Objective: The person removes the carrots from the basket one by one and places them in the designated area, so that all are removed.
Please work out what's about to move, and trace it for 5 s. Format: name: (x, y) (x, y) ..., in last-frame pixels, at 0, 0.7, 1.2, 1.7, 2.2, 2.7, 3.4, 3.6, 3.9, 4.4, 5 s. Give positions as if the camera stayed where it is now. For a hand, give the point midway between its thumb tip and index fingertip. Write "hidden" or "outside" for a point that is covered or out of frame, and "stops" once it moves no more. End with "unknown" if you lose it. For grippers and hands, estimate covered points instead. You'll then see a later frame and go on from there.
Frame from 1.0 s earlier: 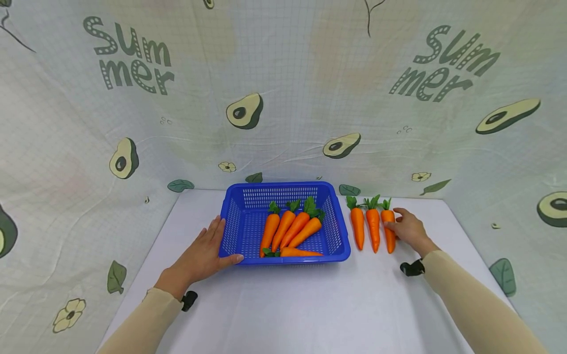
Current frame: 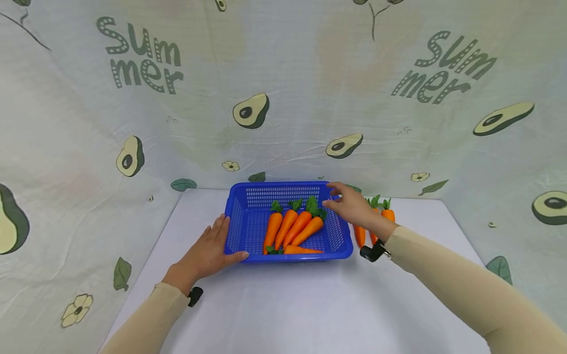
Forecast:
orange toy carrot with green leaves: (272, 229) (272, 229) (267, 228) (258, 231) (246, 232) (247, 226) (271, 204) (279, 201) (293, 198) (319, 196) (361, 197)
right hand: (328, 195) (275, 216) (270, 215) (259, 222) (245, 230) (243, 219) (268, 196) (278, 192) (291, 190) (318, 187) (364, 188)

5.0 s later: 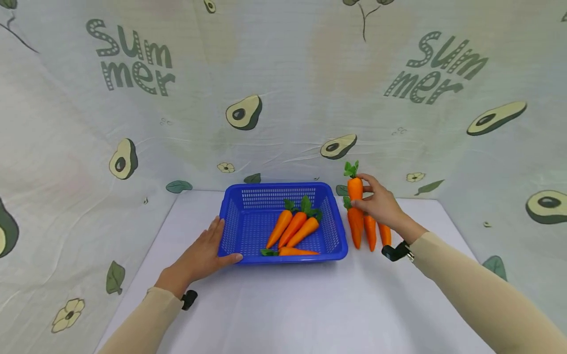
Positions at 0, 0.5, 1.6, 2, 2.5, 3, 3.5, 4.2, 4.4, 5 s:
orange toy carrot with green leaves: (356, 198) (395, 209) (402, 225) (402, 226) (403, 227) (404, 228) (403, 228) (396, 225) stops
right hand: (358, 189) (398, 200) (405, 218) (406, 219) (406, 221) (407, 223) (407, 223) (382, 200) (344, 198) (294, 209)

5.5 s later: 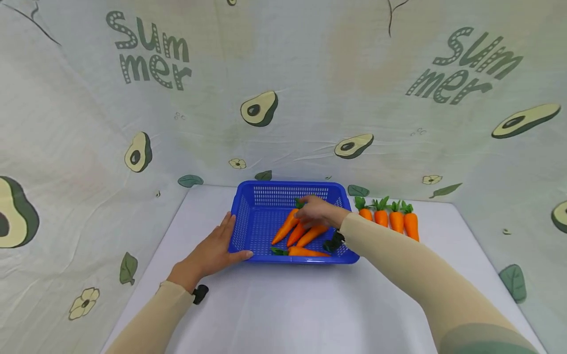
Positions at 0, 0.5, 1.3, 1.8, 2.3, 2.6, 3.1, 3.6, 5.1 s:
orange toy carrot with broad green leaves: (299, 231) (299, 231) (299, 231) (299, 231) (294, 222) (295, 221) (293, 222) (292, 222) (306, 208)
orange toy carrot with green leaves: (287, 226) (266, 221) stops
right hand: (297, 211) (279, 214) (277, 216) (292, 221) (311, 221) (309, 219) (303, 216) (305, 218) (320, 206)

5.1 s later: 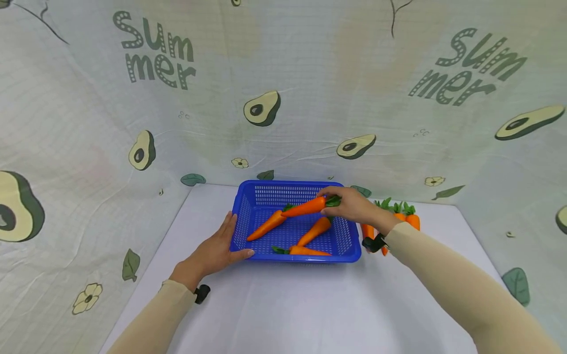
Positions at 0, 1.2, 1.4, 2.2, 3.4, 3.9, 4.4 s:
orange toy carrot with broad green leaves: (307, 207) (351, 197) (353, 201) (372, 197) (413, 220) (405, 246) (424, 243)
right hand: (322, 206) (362, 201) (363, 198) (378, 190) (417, 210) (408, 235) (428, 234)

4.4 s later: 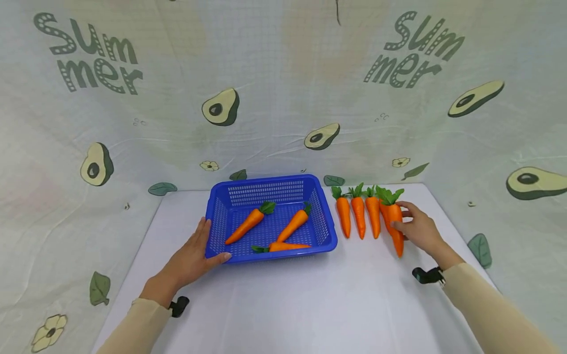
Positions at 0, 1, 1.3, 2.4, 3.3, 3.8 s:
orange toy carrot with broad green leaves: (395, 225) (405, 213) (404, 215) (402, 216) (392, 218) (392, 218)
right hand: (399, 215) (410, 206) (407, 207) (409, 205) (316, 194) (271, 205)

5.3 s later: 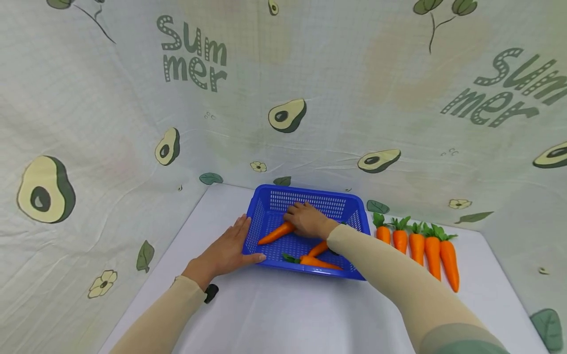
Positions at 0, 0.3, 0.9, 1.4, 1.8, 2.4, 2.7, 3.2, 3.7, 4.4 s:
orange toy carrot with green leaves: (279, 232) (281, 226) (302, 216) (316, 218) (320, 219) (323, 217) (322, 218) (331, 218) (335, 218) (351, 220)
right hand: (290, 227) (293, 224) (313, 216) (328, 220) (334, 218) (337, 216) (339, 218) (337, 222) (342, 222) (350, 217)

